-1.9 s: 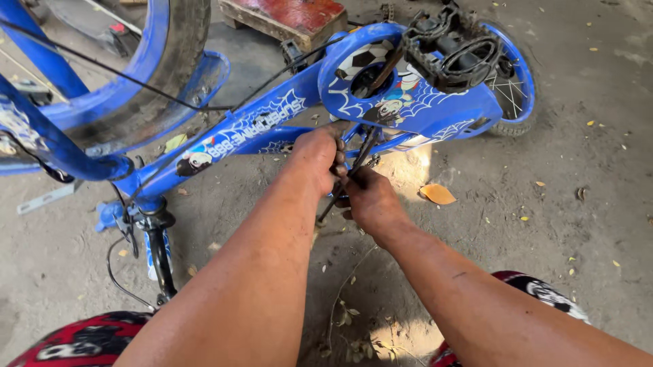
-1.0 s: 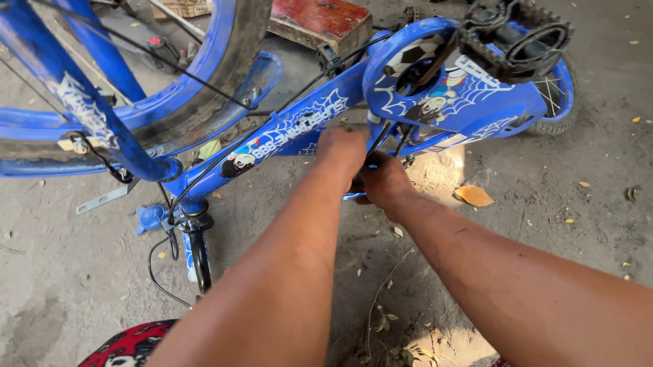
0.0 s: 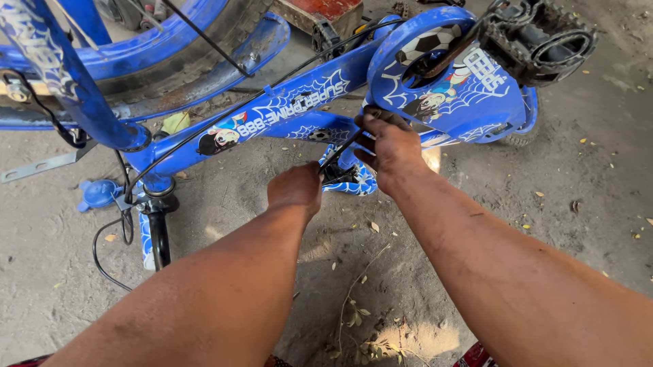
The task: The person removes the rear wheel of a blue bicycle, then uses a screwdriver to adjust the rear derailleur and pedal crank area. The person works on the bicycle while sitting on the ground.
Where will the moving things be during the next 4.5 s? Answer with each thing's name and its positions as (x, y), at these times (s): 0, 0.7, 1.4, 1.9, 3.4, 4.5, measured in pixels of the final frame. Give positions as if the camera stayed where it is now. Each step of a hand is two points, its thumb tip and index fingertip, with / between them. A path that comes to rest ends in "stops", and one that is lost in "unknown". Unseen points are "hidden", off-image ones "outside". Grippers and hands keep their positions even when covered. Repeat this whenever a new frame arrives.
screwdriver with a pale yellowish handle: (323, 167) (328, 159) (331, 153) (333, 158) stops
left hand: (315, 176)/(316, 174) (314, 174)/(320, 165) (325, 163)/(327, 159) (333, 162)/(328, 163) (325, 164)/(325, 162) (333, 162)/(331, 157)
right hand: (368, 118)/(366, 114) (373, 111)/(372, 113) (374, 110)/(373, 111) (374, 110)/(374, 112) (373, 107)/(369, 109) (379, 111)/(377, 112)

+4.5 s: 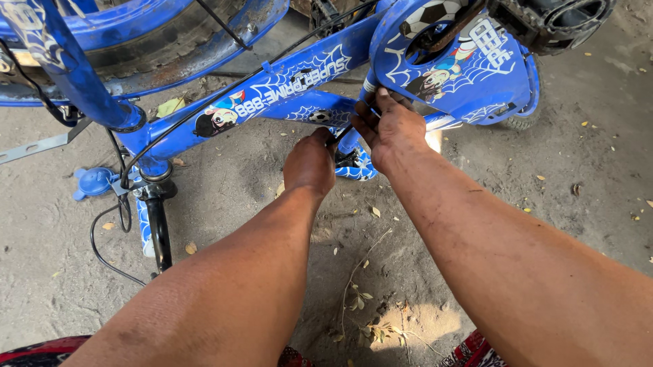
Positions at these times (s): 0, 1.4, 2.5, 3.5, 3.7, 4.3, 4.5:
screwdriver with a pale yellowish handle: (332, 144) hidden hidden (343, 147) (345, 143) (334, 135) (342, 131)
left hand: (334, 145)/(332, 139) (378, 83)/(370, 88) (382, 77)/(372, 84) (343, 154)/(340, 150) (338, 157)/(339, 146) (332, 140)/(333, 128) (334, 137)/(338, 128)
right hand: (382, 90)/(380, 91) (365, 110)/(363, 110) (369, 103)/(371, 104) (368, 102)/(369, 102) (369, 100)/(364, 98) (365, 94)/(365, 99) (373, 94)/(370, 96)

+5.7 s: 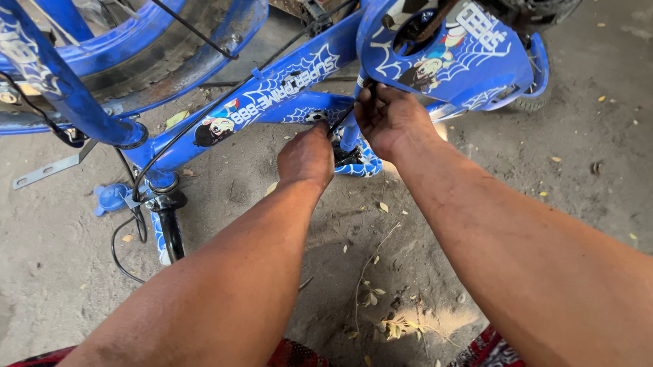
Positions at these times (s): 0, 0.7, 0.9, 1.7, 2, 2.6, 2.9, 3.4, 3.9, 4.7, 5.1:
screwdriver with a pale yellowish handle: (331, 131) (339, 125) (340, 122) (345, 123) (345, 123) (330, 140) (325, 141) (326, 143) (325, 135) stops
left hand: (321, 129)/(324, 134) (329, 133)/(332, 133) (332, 131)/(334, 136) (335, 136)/(337, 133) (339, 137)/(337, 134) (325, 153)/(323, 150) (323, 150)/(322, 148) (320, 153)/(321, 147) (318, 146)/(322, 138) stops
right hand: (380, 81)/(372, 82) (384, 92)/(380, 90) (382, 93)/(378, 91) (376, 89)/(379, 88) (374, 87)/(376, 87) (376, 84)/(375, 84) (376, 83)/(375, 84) (375, 85)/(376, 86) (375, 83)/(376, 85) (373, 83)/(372, 84) (358, 95)/(355, 95)

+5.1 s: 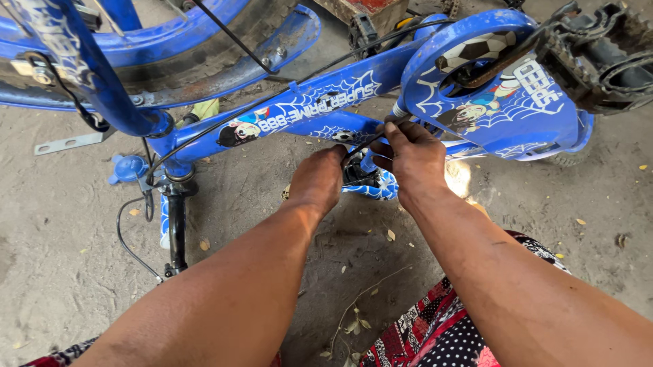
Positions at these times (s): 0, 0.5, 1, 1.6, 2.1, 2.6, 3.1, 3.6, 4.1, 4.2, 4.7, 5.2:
screwdriver with a pale yellowish handle: (347, 157) (349, 161) (351, 159) (355, 160) (358, 162) (362, 160) (366, 163) (362, 160) (360, 158) (364, 158) (341, 173) (344, 178)
left hand: (335, 165)/(345, 158) (347, 164)/(343, 162) (352, 162)/(348, 165) (344, 168)/(348, 163) (348, 169)/(353, 168) (351, 170)/(358, 165) (359, 169)/(364, 166) (363, 164)/(358, 165) (351, 161)/(353, 158) (358, 162)/(357, 158) (343, 181)/(336, 166) (333, 201)/(331, 185)

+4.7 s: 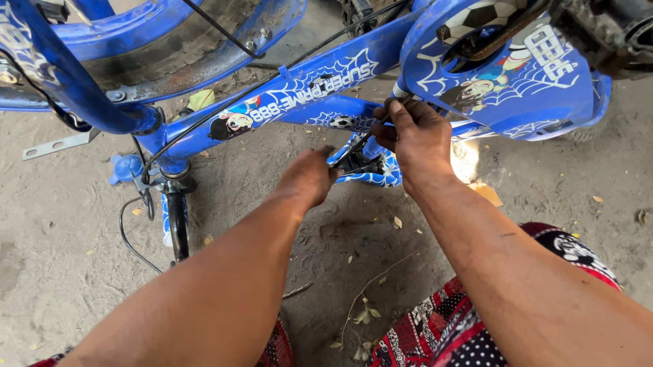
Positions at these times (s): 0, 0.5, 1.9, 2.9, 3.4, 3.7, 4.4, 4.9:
left hand: (344, 170)/(336, 155) (335, 190)/(332, 174) (342, 187)/(328, 174) (338, 185)/(320, 175) (338, 189)/(331, 177) (343, 185)/(329, 174) (348, 191)/(333, 183) (342, 182)/(324, 171)
right hand: (395, 105)/(385, 107) (397, 105)/(387, 106) (389, 115)/(388, 116) (393, 101)/(389, 105) (400, 96)/(392, 99) (401, 99)/(395, 95) (406, 96)/(396, 96) (394, 100)/(388, 102)

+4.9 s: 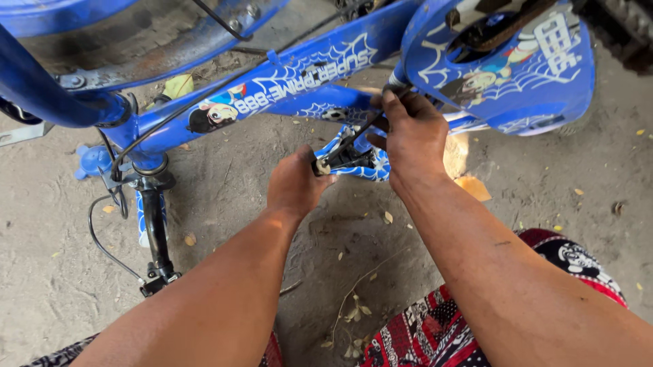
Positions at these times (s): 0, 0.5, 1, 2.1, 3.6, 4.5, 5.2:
screwdriver with a pale yellowish handle: (331, 158) (319, 155) (320, 156) (318, 144) (323, 156) (329, 161) (322, 158)
left hand: (333, 178)/(313, 166) (318, 174)/(311, 163) (324, 176)/(315, 165) (323, 163)/(314, 144) (321, 177)/(318, 164) (331, 185)/(322, 170) (328, 179)/(323, 169)
right hand: (391, 92)/(384, 94) (389, 91)/(382, 91) (389, 90)/(383, 93) (386, 93)/(380, 97) (375, 102)/(372, 107) (381, 105)/(378, 106) (380, 101)/(377, 103)

